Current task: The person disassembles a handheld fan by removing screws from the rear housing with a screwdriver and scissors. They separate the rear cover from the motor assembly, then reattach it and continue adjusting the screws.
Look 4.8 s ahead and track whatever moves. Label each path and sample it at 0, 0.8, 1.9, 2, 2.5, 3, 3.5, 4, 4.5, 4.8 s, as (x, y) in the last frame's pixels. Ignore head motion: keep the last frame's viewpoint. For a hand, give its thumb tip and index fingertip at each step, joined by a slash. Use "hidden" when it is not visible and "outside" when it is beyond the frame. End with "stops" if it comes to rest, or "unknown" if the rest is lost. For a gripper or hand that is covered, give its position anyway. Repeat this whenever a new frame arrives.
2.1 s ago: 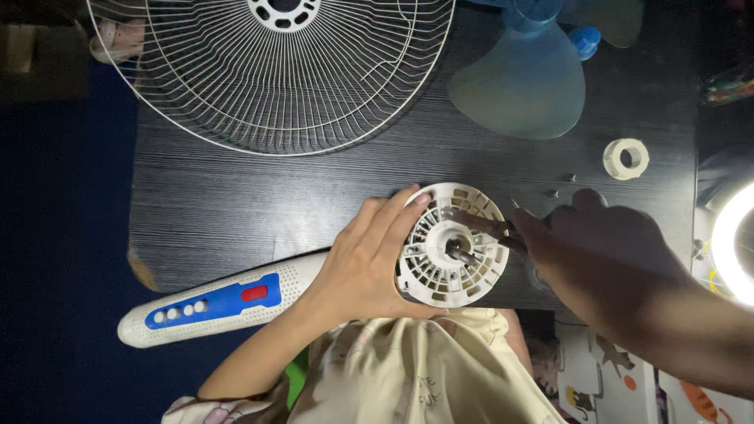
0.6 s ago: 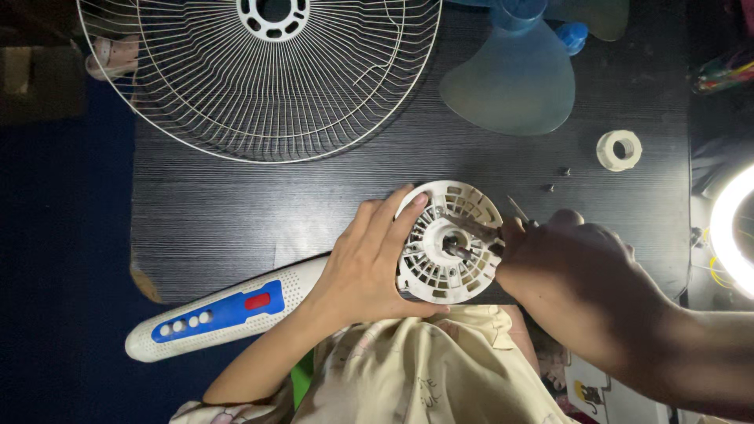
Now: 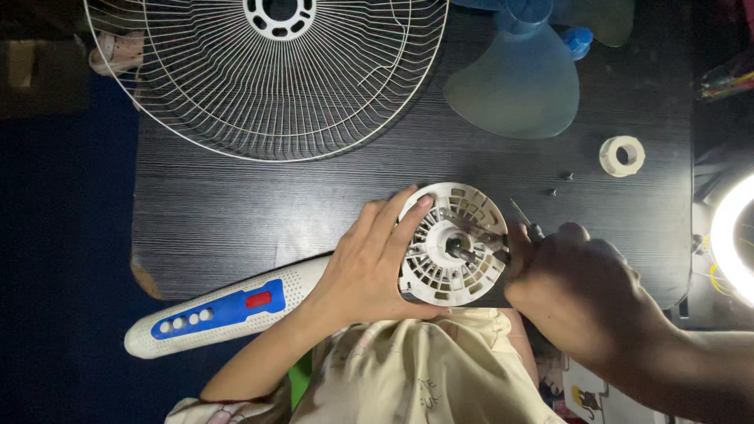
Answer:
dark-handled scissors: (497, 241) (500, 239) (486, 243) (486, 242) (496, 248) (556, 240) (551, 242) (547, 251) stops
left hand: (446, 317)/(424, 197) (443, 339)/(416, 197) (430, 215)/(428, 202) (429, 215)/(424, 202) (431, 212)/(422, 203) (435, 214)/(426, 210) (441, 212)/(438, 202) (442, 216)/(427, 208) (445, 215)/(432, 211) (442, 226)/(424, 215)
right hand: (538, 264)/(540, 235) (546, 270)/(515, 213) (525, 276)/(504, 225) (530, 272)/(512, 225) (546, 281)/(534, 241) (544, 272)/(577, 237) (526, 272)/(560, 229) (519, 272)/(553, 239) stops

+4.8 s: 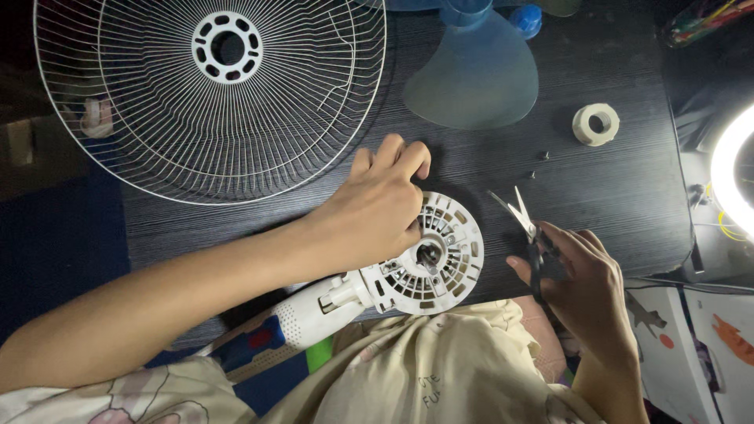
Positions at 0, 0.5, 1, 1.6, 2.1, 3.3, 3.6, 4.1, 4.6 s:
dark-handled scissors: (534, 239) (537, 238) (542, 238) (543, 238) (543, 239) (499, 256) (500, 256) (509, 256) (490, 232)
left hand: (412, 233)/(392, 226) (408, 233)/(391, 228) (404, 223)/(389, 222) (403, 232)/(386, 230) (407, 233)/(386, 228) (400, 229)/(382, 227) (399, 228)/(379, 233) (401, 240)/(387, 238) (399, 244)/(387, 236)
right hand: (511, 265)/(537, 220) (513, 264)/(539, 222) (517, 262)/(541, 225) (519, 263)/(543, 225) (519, 264)/(544, 225) (489, 286)/(525, 239) (489, 286)/(521, 239) (495, 289)/(523, 241) (544, 266)/(493, 203)

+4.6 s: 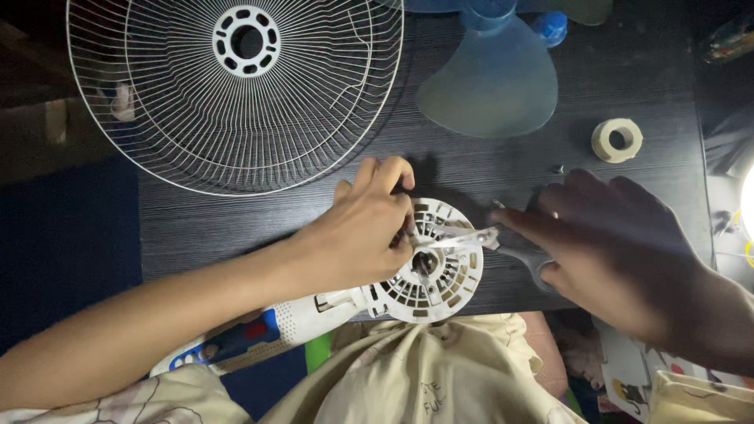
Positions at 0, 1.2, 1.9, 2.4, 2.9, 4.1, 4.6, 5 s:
white fan body with motor housing and blue control panel: (398, 278) (384, 247) (398, 249) (392, 239) (378, 229) (356, 192) (347, 225) (344, 213)
dark-handled scissors: (495, 240) (457, 208) (533, 225) (486, 212) hidden (525, 251) stops
left hand: (402, 246)/(390, 238) (348, 273)/(330, 246) (398, 307)/(333, 217) (388, 290)/(357, 221) (358, 252)/(377, 230) (371, 225)/(409, 193) (313, 243)/(347, 215) (305, 239)/(358, 219)
right hand: (547, 279)/(500, 211) (525, 223)/(487, 186) (515, 262)/(528, 214) (499, 215)/(514, 207) (539, 211)/(475, 189) (424, 168)/(401, 155) (453, 193)/(427, 174) (426, 202)/(413, 172)

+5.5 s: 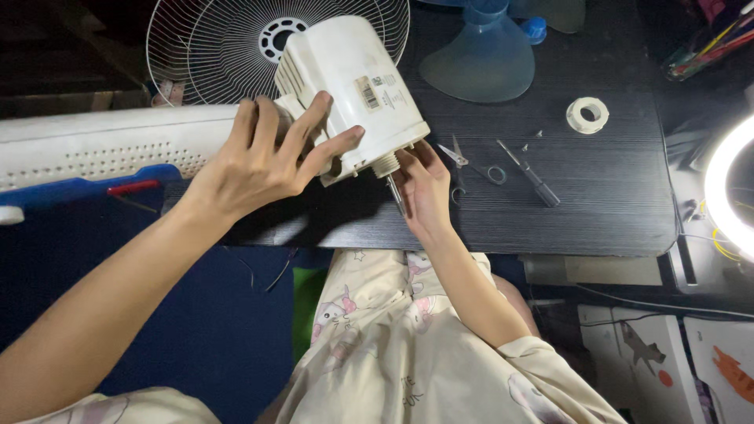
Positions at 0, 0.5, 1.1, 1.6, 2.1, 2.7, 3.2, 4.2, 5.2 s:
white fan body with motor housing and blue control panel: (336, 106) (342, 94) (347, 96) (346, 97) (352, 162) (362, 181) (357, 185) (351, 196) (368, 212)
dark-handled scissors: (467, 166) (467, 166) (467, 166) (467, 166) (467, 166) (467, 166) (467, 166) (469, 190) (483, 219)
left hand: (327, 148)/(362, 123) (338, 146)/(381, 115) (344, 152)/(380, 111) (333, 134)/(375, 103) (316, 181)/(337, 150) (329, 217)/(342, 175) (329, 234)/(337, 180) (329, 237)/(325, 182) (341, 256)/(341, 195)
right hand: (403, 151)/(401, 132) (415, 143)/(430, 125) (418, 137)/(433, 117) (431, 141)/(425, 122) (565, 147)/(559, 138) (561, 162)/(552, 158) (558, 154)/(552, 154) (467, 220)/(480, 194) (499, 259)/(498, 229)

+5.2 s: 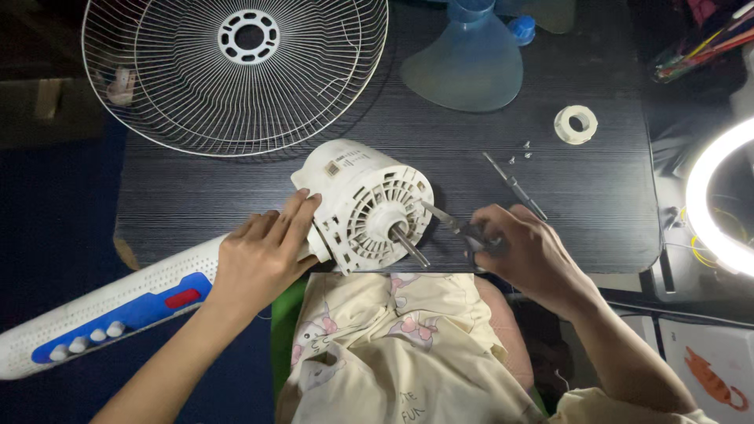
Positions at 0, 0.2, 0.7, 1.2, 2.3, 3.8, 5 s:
white fan body with motor housing and blue control panel: (342, 212) (345, 211) (346, 214) (339, 207) (336, 210) (341, 240) (347, 243)
dark-handled scissors: (462, 228) (468, 231) (477, 212) (466, 222) (460, 193) (445, 207) (437, 200)
left hand: (315, 258)/(312, 198) (316, 260)/(316, 198) (320, 261)/(322, 201) (304, 250)/(315, 198) (307, 255)/(305, 194) (315, 277)/(316, 208) (326, 281)/(307, 223)
right hand: (479, 256)/(478, 225) (485, 261)/(481, 221) (524, 227)/(484, 187) (495, 245)/(465, 208) (497, 190)/(455, 186) (509, 236)/(459, 197) (513, 227)/(463, 197)

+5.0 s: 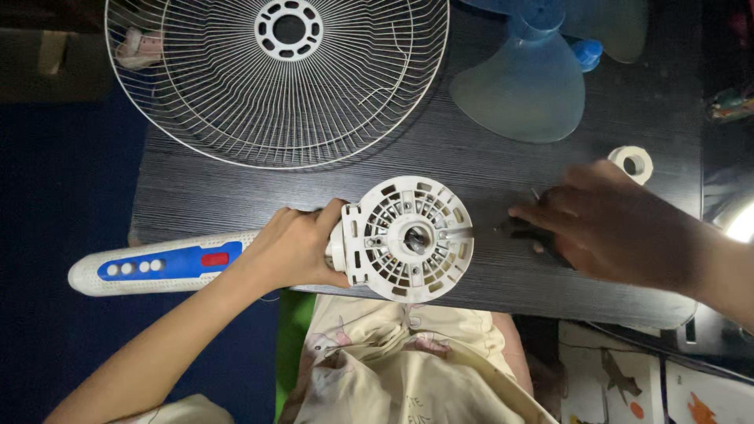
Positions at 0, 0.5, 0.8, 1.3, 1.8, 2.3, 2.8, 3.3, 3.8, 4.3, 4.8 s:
white fan body with motor housing and blue control panel: (377, 243) (378, 245) (376, 248) (376, 248) (377, 248) (374, 242) (386, 248) (383, 252) (392, 252) (405, 232) (405, 230)
dark-handled scissors: (501, 230) (504, 226) (505, 247) (509, 237) (508, 252) (497, 155) (476, 150) stops
black-handled screwdriver: (538, 198) (538, 198) (538, 198) (538, 198) (538, 198) (556, 220) (570, 238) (611, 315) (607, 310) (566, 208) (562, 195)
left hand: (351, 278)/(338, 216) (354, 282)/(341, 214) (355, 286)/(340, 213) (356, 282)/(342, 214) (353, 283)/(341, 219) (351, 277)/(339, 212) (397, 304)/(349, 179) (434, 291)/(417, 207) (432, 299)/(415, 198) (437, 276)/(415, 187) (434, 265)/(414, 188)
right hand: (555, 255)/(508, 215) (598, 198)/(528, 196) (549, 283)/(510, 232) (570, 245)/(539, 218) (548, 285)/(519, 242) (499, 187)/(516, 169) (544, 242)/(579, 221) (615, 287)/(628, 287) (610, 293)/(629, 265) (628, 333)/(624, 283) (579, 288)/(600, 246)

